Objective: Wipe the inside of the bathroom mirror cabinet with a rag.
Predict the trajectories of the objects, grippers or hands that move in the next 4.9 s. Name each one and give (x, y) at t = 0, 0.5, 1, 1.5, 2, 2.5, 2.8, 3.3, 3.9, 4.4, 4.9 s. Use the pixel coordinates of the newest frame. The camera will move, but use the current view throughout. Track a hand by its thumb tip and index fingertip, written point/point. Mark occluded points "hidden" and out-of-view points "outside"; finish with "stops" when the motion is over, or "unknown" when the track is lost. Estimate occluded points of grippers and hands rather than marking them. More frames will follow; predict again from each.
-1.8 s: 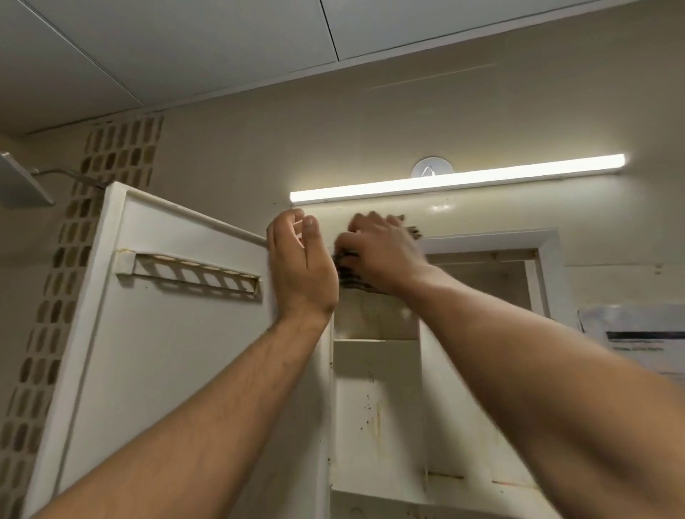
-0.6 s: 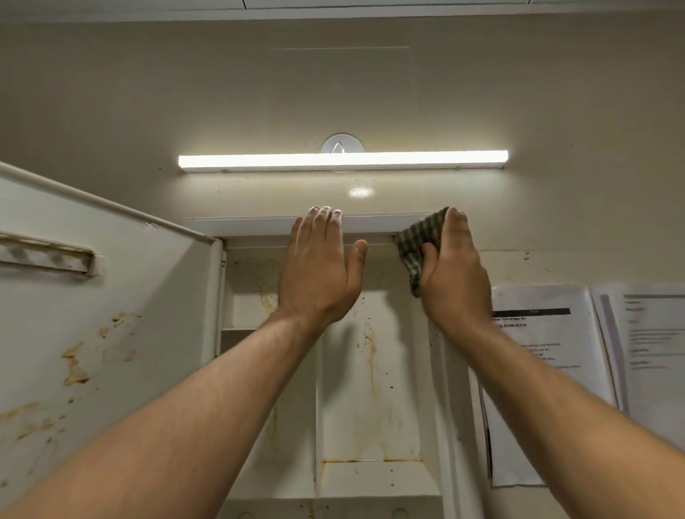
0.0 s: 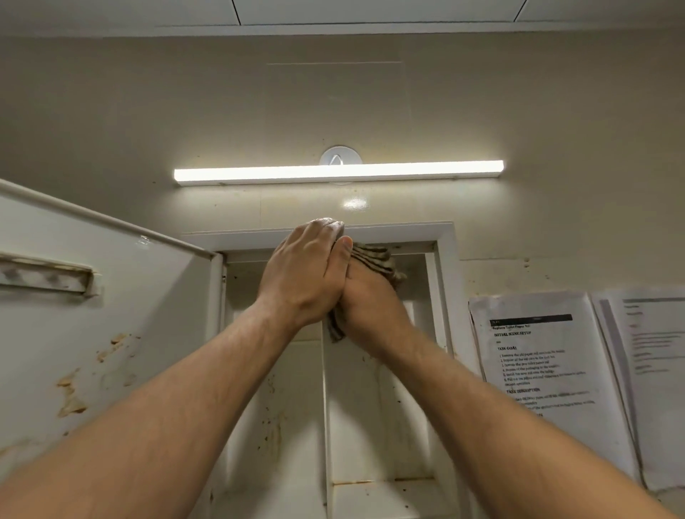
green checkered rag: (369, 273) (403, 266) (505, 250) (456, 481) (445, 376) (425, 273) (461, 494) outside outside outside outside
left hand: (345, 237)/(339, 220) (345, 238)/(339, 225) (355, 241)/(341, 233) (450, 375)/(435, 319) (411, 384)/(392, 329) (431, 389)/(405, 331) (443, 454)/(409, 386) outside/(430, 498) outside outside outside
right hand: (327, 286)/(313, 266) (359, 275)/(350, 270) (478, 238)/(478, 225) (465, 469)/(496, 423) (444, 377)/(484, 341) (434, 258)/(473, 231) (457, 486)/(502, 437) outside outside outside outside

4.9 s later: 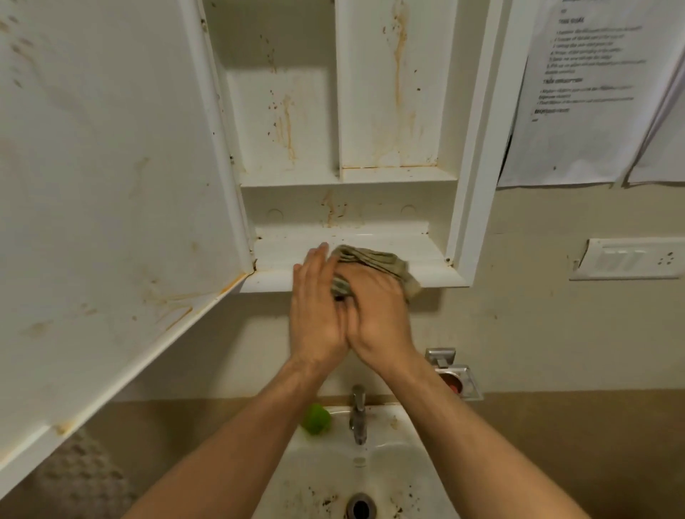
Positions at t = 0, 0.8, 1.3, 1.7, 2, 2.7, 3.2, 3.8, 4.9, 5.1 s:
green checkered rag: (372, 268) (301, 260) (331, 263) (358, 260) (418, 250) outside outside outside (420, 154) (404, 176)
left hand: (342, 291)/(330, 250) (308, 301)/(292, 265) (290, 297)/(274, 258) (311, 290)/(299, 252) (362, 243)/(350, 202) (361, 35)/outside (342, 59)/outside (357, 29)/outside (336, 39)/outside (330, 31)/outside
right hand: (341, 292)/(326, 271) (285, 302)/(273, 270) (295, 298)/(289, 277) (357, 295)/(328, 275) (434, 239)/(421, 230) outside outside outside (415, 133)/(426, 132) (392, 165)/(388, 168)

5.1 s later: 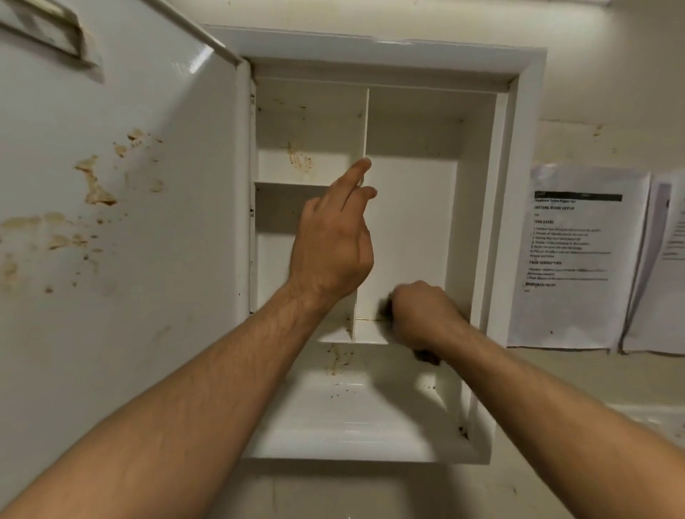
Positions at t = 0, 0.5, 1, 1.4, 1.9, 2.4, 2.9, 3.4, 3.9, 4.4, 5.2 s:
green checkered rag: (412, 334) (419, 316) (425, 298) (430, 283) (447, 328) (437, 329) (426, 331) (387, 304) (296, 139) (308, 166) (288, 162)
left hand: (355, 223)/(371, 195) (356, 230)/(367, 211) (359, 233)/(366, 208) (360, 232)/(366, 194) (360, 232)/(368, 199) (363, 229)/(370, 196) (371, 220)/(373, 198) (375, 220)/(369, 182) (292, 205)/(286, 154) (289, 227)/(294, 185) (283, 234)/(288, 178)
right hand: (400, 322)/(397, 324) (406, 330)/(409, 325) (431, 334)/(424, 305) (418, 269)/(427, 259) (432, 312)/(439, 307) (412, 311)/(416, 316) (391, 310)/(384, 318) (388, 279)/(376, 270) (308, 131)/(305, 112) (308, 138)/(312, 140) (286, 142)/(283, 136)

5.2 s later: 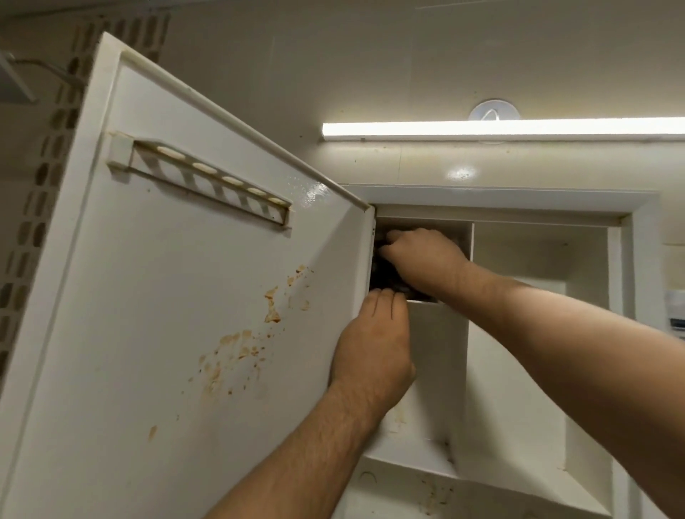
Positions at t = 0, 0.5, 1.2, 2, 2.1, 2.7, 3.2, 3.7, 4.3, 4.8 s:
green checkered rag: (394, 276) (417, 286) (389, 286) (396, 357) (397, 363) (406, 326) (394, 362) (406, 438) (398, 444) (410, 445)
left hand: (392, 346)/(399, 294) (384, 356)/(386, 285) (377, 376)/(373, 317) (392, 421)/(387, 369) (399, 415)/(389, 360) (418, 415)/(403, 374) (414, 418)/(394, 372) (396, 425)/(388, 387) (380, 463)/(391, 415) (381, 445)/(381, 399)
right hand: (394, 261)/(391, 255) (395, 274)/(403, 286) (406, 299)/(392, 286) (367, 385)/(359, 359) (372, 409)/(357, 372) (390, 377)/(385, 326) (387, 392)/(377, 367) (396, 422)/(402, 431) (410, 447)/(418, 448) (392, 451)/(402, 447)

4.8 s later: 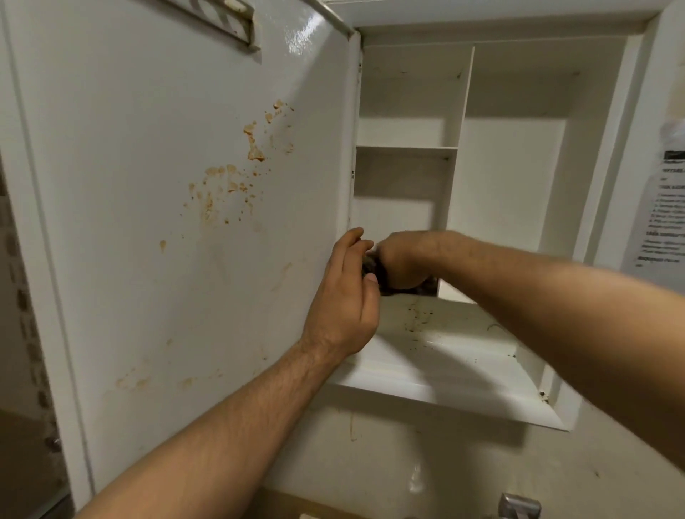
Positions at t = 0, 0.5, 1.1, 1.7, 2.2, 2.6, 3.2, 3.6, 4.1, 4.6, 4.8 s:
green checkered rag: (396, 280) (434, 228) (417, 282) (454, 379) (458, 255) (472, 282) (481, 352) (362, 296) (488, 331) (428, 344) (402, 350)
left hand: (369, 276)/(370, 241) (372, 264)/(368, 227) (390, 269)/(385, 227) (391, 323)/(393, 292) (411, 344)/(420, 328) (413, 348)/(420, 333) (407, 356)/(401, 333) (388, 345)/(376, 311) (415, 345)/(404, 319) (386, 338)/(382, 315) (404, 348)/(394, 322)
right hand: (381, 286)/(390, 283) (413, 274)/(418, 259) (402, 267)/(423, 269) (486, 382)/(472, 357) (466, 270)/(458, 255) (472, 277)/(465, 282) (498, 353)/(496, 349) (378, 313)/(370, 320) (503, 345)/(498, 332) (356, 343)/(355, 343) (397, 363)/(403, 355)

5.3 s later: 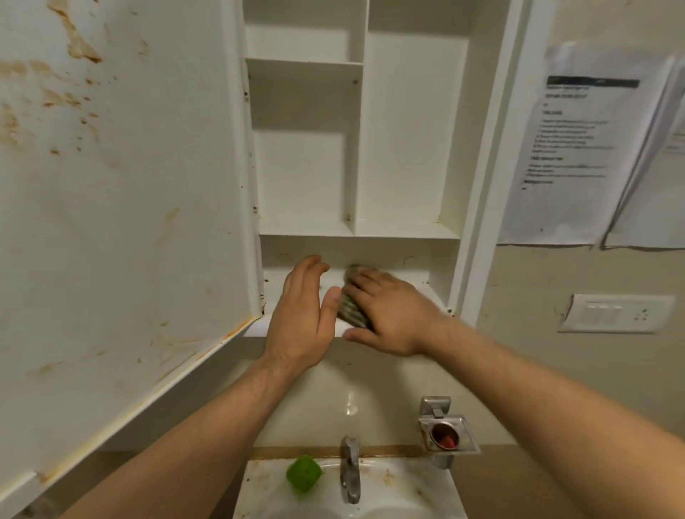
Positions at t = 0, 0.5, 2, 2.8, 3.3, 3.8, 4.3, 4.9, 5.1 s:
green checkered rag: (356, 300) (399, 311) (371, 320) (342, 314) (277, 115) outside (126, 17) (129, 102) (90, 3)
left hand: (332, 286)/(326, 266) (349, 299)/(340, 278) (305, 296)/(299, 273) (320, 295)/(317, 272) (255, 156)/(236, 118) outside outside (2, 96)/outside outside
right hand: (340, 331)/(345, 283) (433, 322)/(413, 287) (386, 354)/(384, 293) (358, 330)/(345, 295) (268, 141)/(256, 109) (84, 32)/outside (65, 68)/outside (133, 157)/outside outside

